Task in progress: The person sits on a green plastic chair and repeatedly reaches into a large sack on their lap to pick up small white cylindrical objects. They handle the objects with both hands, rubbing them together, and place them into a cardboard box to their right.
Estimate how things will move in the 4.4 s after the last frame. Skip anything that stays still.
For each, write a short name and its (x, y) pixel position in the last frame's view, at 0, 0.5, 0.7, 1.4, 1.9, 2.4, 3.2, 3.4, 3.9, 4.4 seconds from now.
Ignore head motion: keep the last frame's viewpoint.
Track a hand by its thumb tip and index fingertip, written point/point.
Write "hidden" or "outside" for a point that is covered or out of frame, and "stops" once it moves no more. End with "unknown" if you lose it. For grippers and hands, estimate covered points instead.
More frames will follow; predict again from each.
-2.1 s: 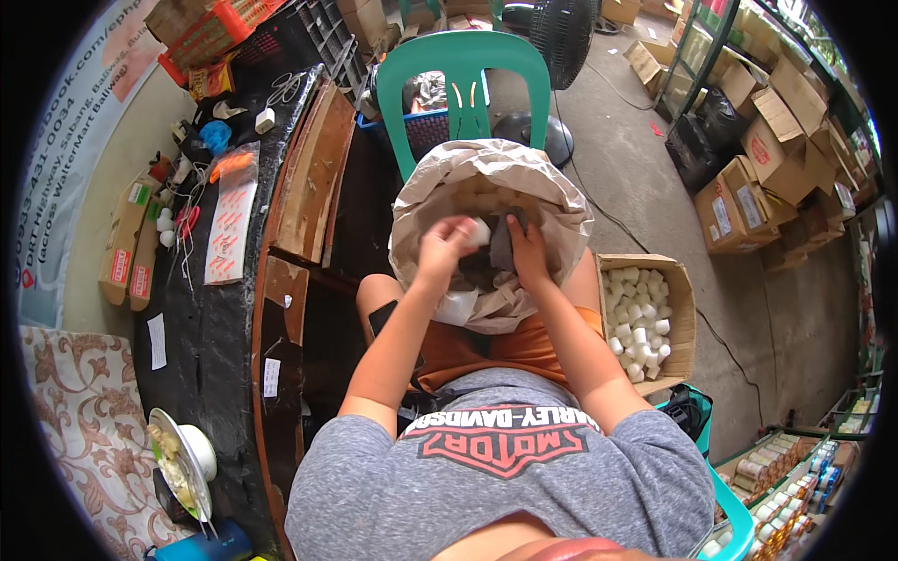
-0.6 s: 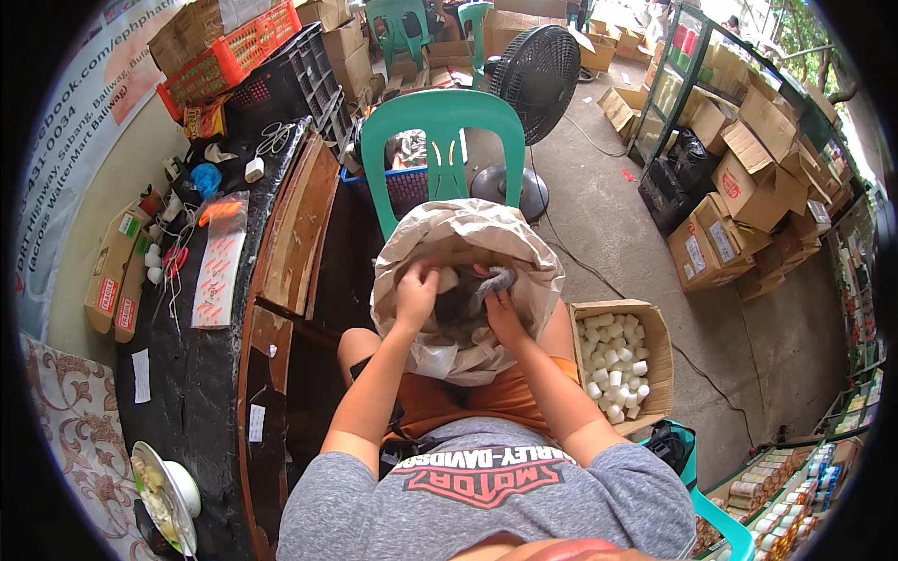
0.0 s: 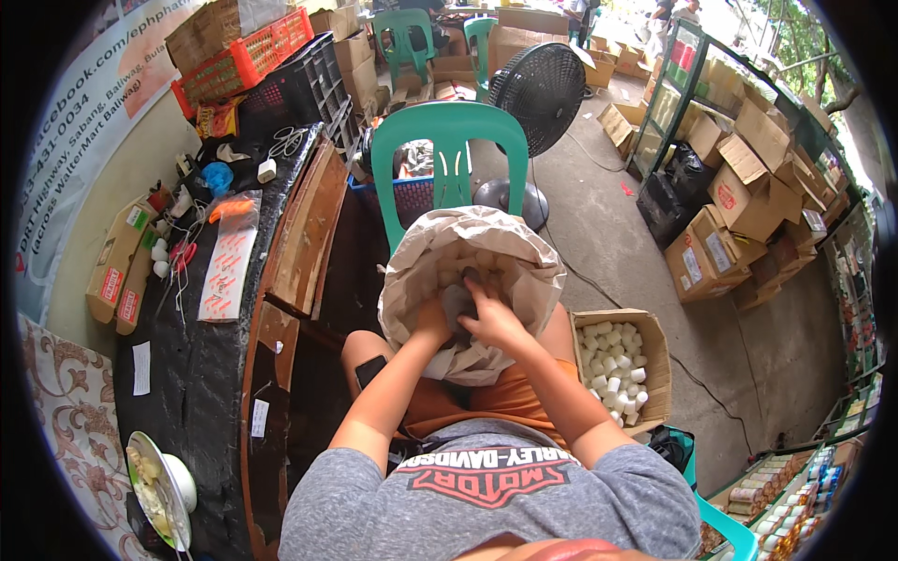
grey wiping cloth: (462, 300) (465, 306) (466, 307) (464, 308) (466, 304) (468, 303) (464, 283) (465, 295) (474, 308) (483, 314)
small white cylindrical candle: hidden hidden hidden hidden hidden hidden hidden hidden (457, 303) (478, 300)
left hand: (451, 313)/(448, 301) (461, 312)/(454, 295) (460, 313)/(454, 293) (458, 314)/(462, 300) (464, 278)/(467, 267) (463, 269)/(465, 259) (443, 278)/(445, 280) (445, 285)/(452, 285) (469, 299)/(463, 293) (482, 312)/(469, 296)
right hand: (464, 314)/(464, 283) (521, 500)/(527, 474) (616, 520)/(615, 471) (508, 550)/(574, 544) (465, 312)/(464, 294) (470, 305)/(477, 292) (472, 288)/(474, 273) (463, 284)/(477, 265) (483, 278)/(478, 290) (493, 267)/(484, 284)

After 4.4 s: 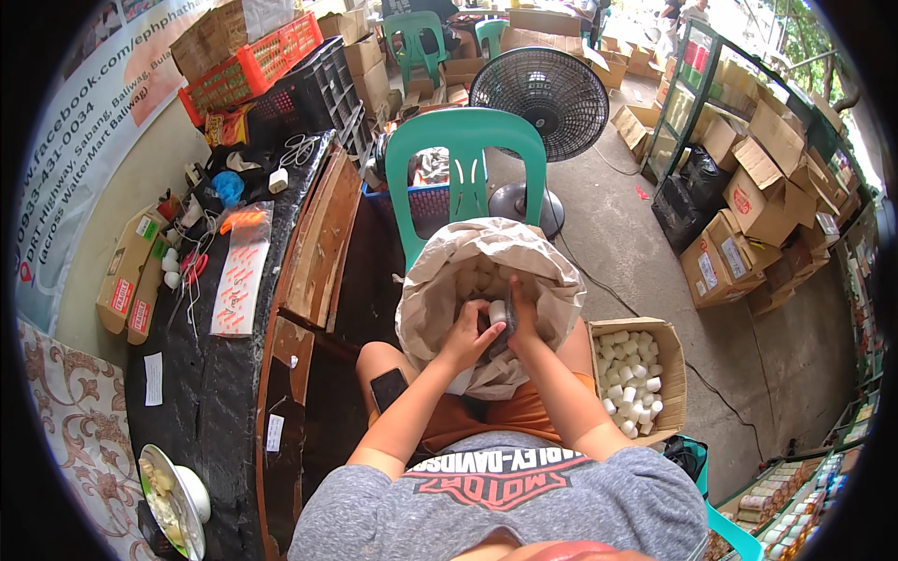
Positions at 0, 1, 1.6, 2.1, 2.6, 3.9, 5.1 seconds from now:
grey wiping cloth: (501, 325) (503, 318) (503, 325) (487, 325) (505, 326) (482, 326) (491, 319)
small white cylindrical candle: (497, 313) (493, 320) (493, 323) (499, 327) (504, 330) hidden hidden
left hand: (501, 325)/(488, 309) (501, 328)/(488, 302) (503, 336)/(495, 311) (487, 316)/(469, 290) (509, 348)/(507, 311) (483, 271)/(486, 257) (475, 313)/(466, 287)
right hand: (512, 278)/(502, 295) (511, 288)/(496, 296) (504, 290)/(503, 296) (499, 300)/(491, 301) (511, 287)/(503, 298) (491, 313)/(486, 299) (502, 308)/(500, 296)

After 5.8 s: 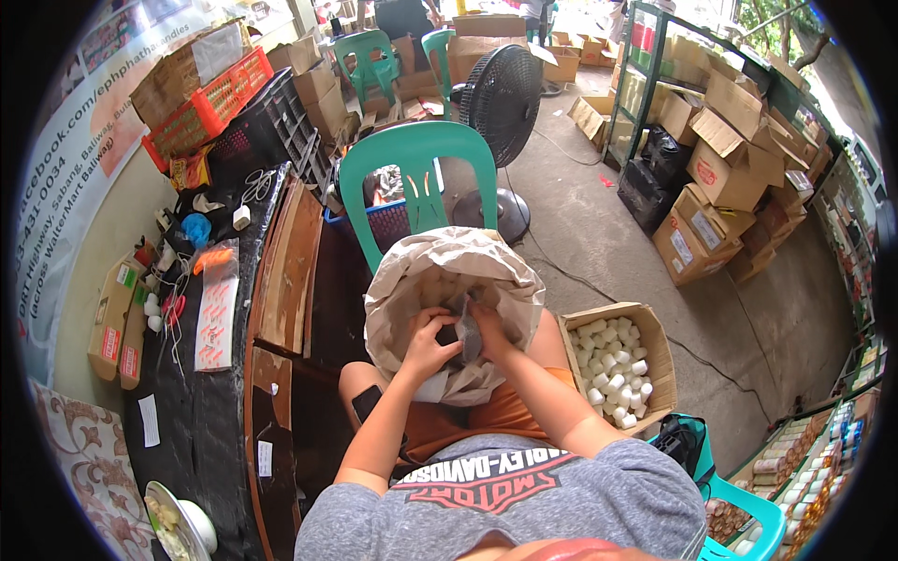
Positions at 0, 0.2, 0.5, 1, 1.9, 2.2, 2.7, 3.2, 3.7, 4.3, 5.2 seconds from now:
grey wiping cloth: (466, 331) (466, 332) (465, 337) (476, 328) (460, 331) (463, 334) (460, 333) (460, 335) (455, 340) (464, 338) (471, 352)
small white cylindrical candle: (444, 320) (448, 324) (452, 329) (466, 339) hidden hidden hidden hidden hidden (445, 327) hidden
left hand: (460, 345)/(453, 322) (460, 342)/(457, 322) (451, 326)/(437, 303) (469, 350)/(460, 319) (454, 342)/(442, 314) (456, 350)/(448, 320) (454, 347)/(440, 311) (452, 347)/(448, 322) (438, 343)/(441, 319) (451, 342)/(445, 320) (486, 312)/(493, 301)
right hand: (468, 299)/(459, 305) (469, 297)/(459, 303) (471, 304)/(456, 308) (478, 293)/(466, 300) (461, 317)/(455, 307) (467, 312)/(460, 311) (464, 308)/(451, 311) (461, 308)/(454, 313) (458, 308)/(452, 316) (466, 304)/(465, 312) (470, 311)/(467, 303)

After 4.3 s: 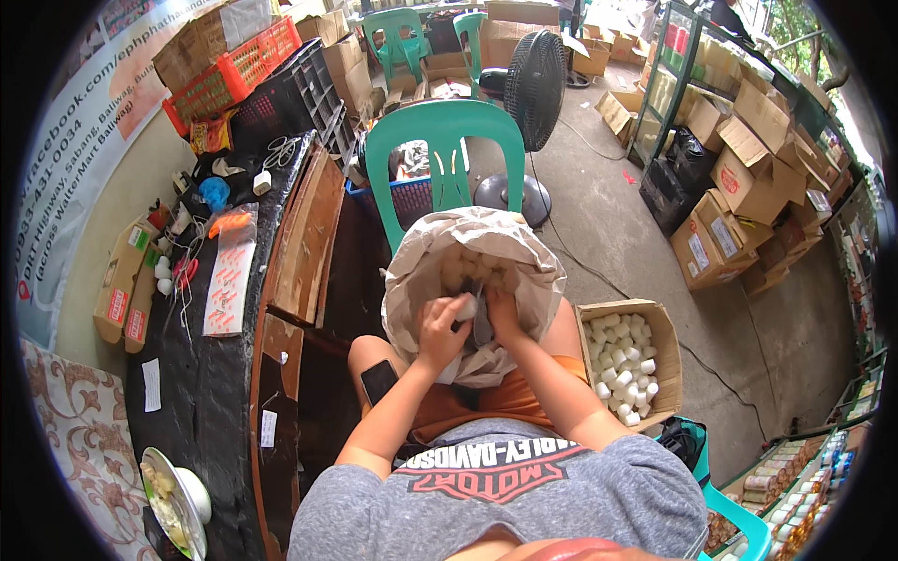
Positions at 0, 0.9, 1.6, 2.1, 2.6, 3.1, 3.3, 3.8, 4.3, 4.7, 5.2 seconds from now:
grey wiping cloth: (480, 320) (486, 334) (477, 314) (479, 312) (477, 311) (480, 305) (480, 316) (478, 324) (481, 322) (463, 305) (471, 318)
left hand: (468, 322)/(465, 298) (506, 295)/(514, 285) (460, 278)/(465, 267) (459, 271)/(461, 262) (474, 264)/(471, 266) (479, 322)/(465, 287) (474, 323)/(463, 291) (462, 301)/(457, 285) (469, 306)/(471, 300) (427, 292)/(443, 291) (448, 294)/(448, 292)
right hand: (486, 285)/(483, 293) (488, 293)/(486, 285) (487, 299)/(485, 291) (488, 303)/(483, 290) (490, 299)/(484, 285) (480, 293)/(481, 281) (483, 288)/(481, 285) (478, 290)/(477, 289) (484, 285)/(482, 289) (485, 288)/(486, 275) (468, 304)/(462, 301)

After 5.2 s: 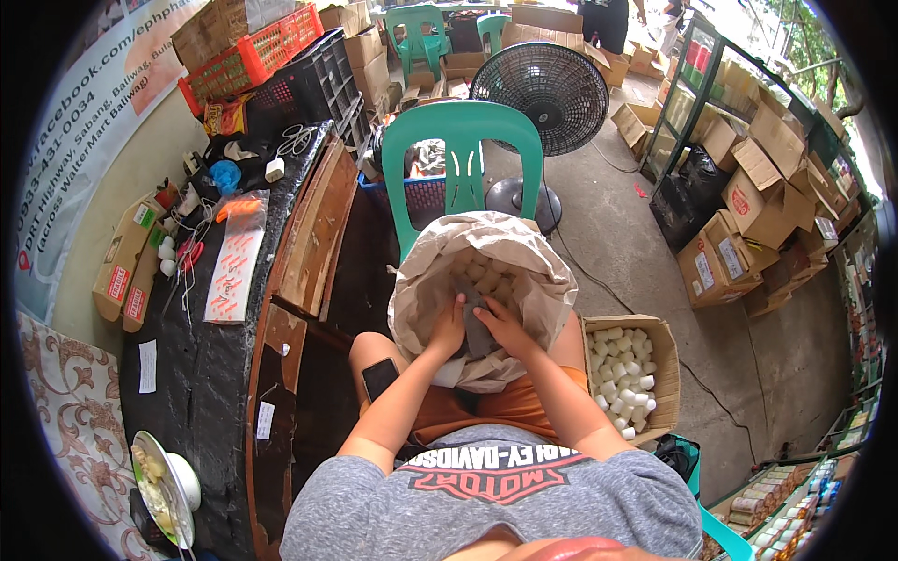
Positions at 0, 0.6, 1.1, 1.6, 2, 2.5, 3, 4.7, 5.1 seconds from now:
left hand: (456, 296)/(455, 294) (463, 304)/(465, 297) (453, 295)/(463, 297) (460, 301)/(461, 294) (446, 297)/(462, 298) (452, 301)/(455, 293) (454, 300)/(462, 298) (464, 302)/(469, 301) (487, 322)/(477, 309)
right hand: (475, 308)/(469, 305) (492, 293)/(491, 311) (477, 309)/(474, 304) (473, 316)/(471, 305) (476, 314)/(472, 308) (465, 331)/(468, 303) (480, 309)/(475, 310) (478, 304)/(485, 292) (492, 296)/(494, 298)

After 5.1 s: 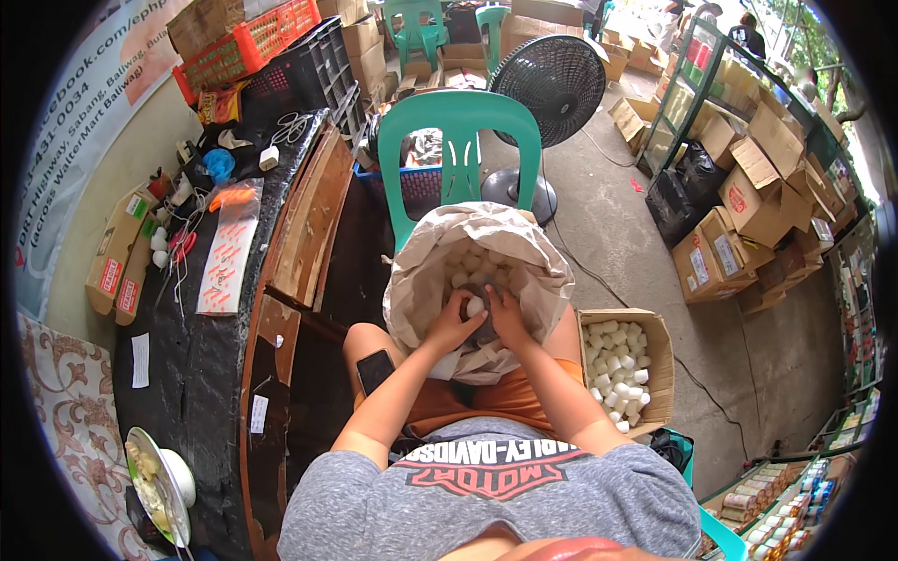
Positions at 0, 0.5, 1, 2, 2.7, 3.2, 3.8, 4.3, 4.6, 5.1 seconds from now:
grey wiping cloth: (481, 320) (484, 322) (476, 298) (477, 309) (481, 319) (478, 299) (482, 311) (485, 311) (483, 315) (482, 320)
small white cylindrical candle: (474, 306) (481, 306) (636, 328) hidden hidden hidden hidden hidden hidden hidden
small white cylindrical candle: hidden hidden hidden (465, 270) (487, 302) (466, 293) (483, 312) (490, 320) (473, 302) (479, 306)
left hand: (483, 314)/(473, 300) (482, 307)/(476, 297) (573, 309)/(582, 265) (470, 278)/(466, 254) (492, 317)/(478, 278) (475, 307)/(456, 276) (486, 327)/(475, 278) (494, 337)/(485, 289) (475, 301)/(472, 280) (481, 308)/(473, 287)
right hand: (488, 287)/(489, 290) (505, 280)/(492, 288) (499, 289)/(492, 285) (506, 283)/(495, 279) (497, 282)/(482, 287) (484, 294)/(476, 284) (494, 286)/(482, 288) (486, 292)/(479, 292) (488, 285)/(482, 281) (492, 285)/(478, 288)

